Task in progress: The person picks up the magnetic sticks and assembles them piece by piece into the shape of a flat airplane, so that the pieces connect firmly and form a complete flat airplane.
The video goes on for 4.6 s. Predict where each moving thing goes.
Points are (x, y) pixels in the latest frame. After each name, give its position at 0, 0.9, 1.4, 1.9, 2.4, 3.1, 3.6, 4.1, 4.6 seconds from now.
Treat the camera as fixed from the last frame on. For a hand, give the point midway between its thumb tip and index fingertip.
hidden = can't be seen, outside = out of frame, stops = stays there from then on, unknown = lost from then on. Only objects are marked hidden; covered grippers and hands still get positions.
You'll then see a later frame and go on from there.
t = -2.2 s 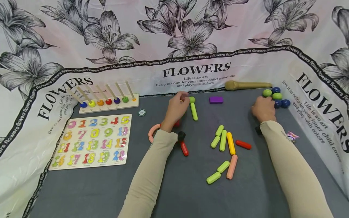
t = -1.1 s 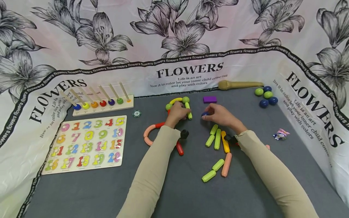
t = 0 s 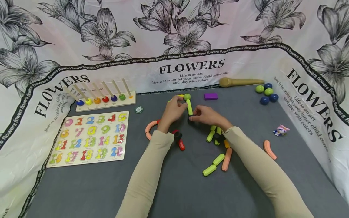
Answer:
short green magnetic stick: (210, 136) (209, 137) (191, 116) (183, 118) stops
left hand: (187, 102) (177, 119) (177, 119) (177, 119) (177, 120) (175, 116) (181, 132) (180, 134) (178, 136)
right hand: (195, 118) (211, 138) (191, 119) (182, 118) (181, 119) (217, 118) (226, 130) (233, 121) (248, 102)

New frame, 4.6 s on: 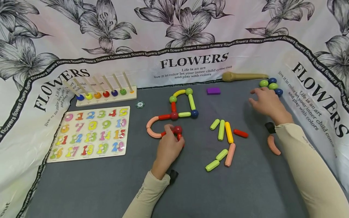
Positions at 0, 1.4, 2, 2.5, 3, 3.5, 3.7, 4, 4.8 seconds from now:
dark blue magnetic ball: hidden (244, 102) (210, 121) (198, 131) (189, 143) (180, 151) stops
right hand: (252, 97) (243, 101) (210, 120) (198, 131) (191, 142) (185, 149) (185, 149) (186, 148) (212, 145)

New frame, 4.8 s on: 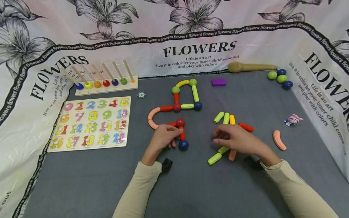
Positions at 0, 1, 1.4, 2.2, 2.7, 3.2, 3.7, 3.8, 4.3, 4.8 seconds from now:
curved pink magnetic stick: (278, 140) (278, 140) (274, 134) (221, 132) (195, 148) (190, 154) (193, 152) (193, 152) (196, 152) (198, 152)
short green magnetic stick: (215, 159) (215, 159) (215, 159) (215, 159) (215, 159) (215, 159) (215, 159) (215, 159) (215, 159) (220, 153)
left hand: (185, 132) (185, 132) (185, 132) (184, 132) (184, 131) (184, 131) (184, 132) (184, 132) (182, 130) (202, 152)
right hand: (216, 140) (283, 136) (274, 137) (223, 136) (199, 151) (195, 157) (196, 155) (196, 154) (202, 154) (216, 153)

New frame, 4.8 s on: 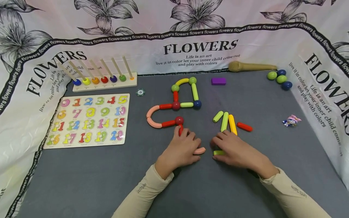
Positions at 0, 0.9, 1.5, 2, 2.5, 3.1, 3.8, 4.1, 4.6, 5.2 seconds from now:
green magnetic ball: (272, 75) (272, 75) (268, 79) (266, 82) (255, 88) (242, 102) (226, 117) (218, 125) (207, 142) (207, 144)
short green magnetic stick: (220, 153) (231, 142) stops
right hand: (215, 153) (250, 93) (265, 75) (266, 82) (252, 88) (238, 101) (224, 117) (217, 126) (206, 142) (215, 130)

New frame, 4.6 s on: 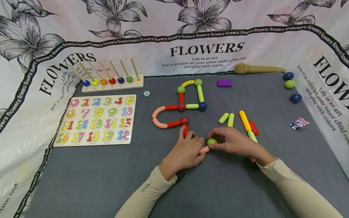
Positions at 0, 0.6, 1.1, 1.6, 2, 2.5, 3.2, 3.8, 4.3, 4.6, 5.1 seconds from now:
long green magnetic stick: (231, 121) (231, 121) (231, 121) (231, 121) (230, 123) (217, 122) (209, 130) stops
left hand: (205, 150) (208, 150) (208, 151) (208, 151) (207, 151) (207, 151) (207, 152) (217, 145) stops
right hand: (211, 143) (220, 132) (243, 119) (239, 118) (233, 118) (219, 117) (209, 124) (213, 120) (224, 109) (244, 95) (279, 84)

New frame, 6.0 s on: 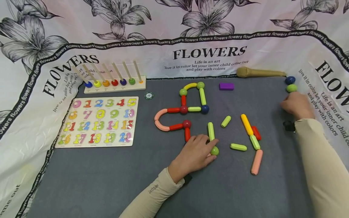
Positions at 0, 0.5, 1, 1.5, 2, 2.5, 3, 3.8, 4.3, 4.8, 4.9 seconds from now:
dark blue magnetic ball: hidden (254, 103) (223, 111) (210, 118) (209, 119) (210, 120) (210, 120) hidden hidden (209, 126) (209, 125)
short green magnetic stick: (226, 121) (226, 121) (226, 121) (226, 121) (226, 121) (227, 122) (218, 112) (200, 120) (199, 125) stops
left hand: (219, 149) (219, 149) (219, 149) (219, 149) (219, 149) (220, 150) (220, 151) (191, 124) stops
right hand: (287, 106) (254, 101) (223, 109) (211, 116) (212, 116) (228, 115) (219, 115) (202, 122) (200, 128) (207, 127) (209, 127)

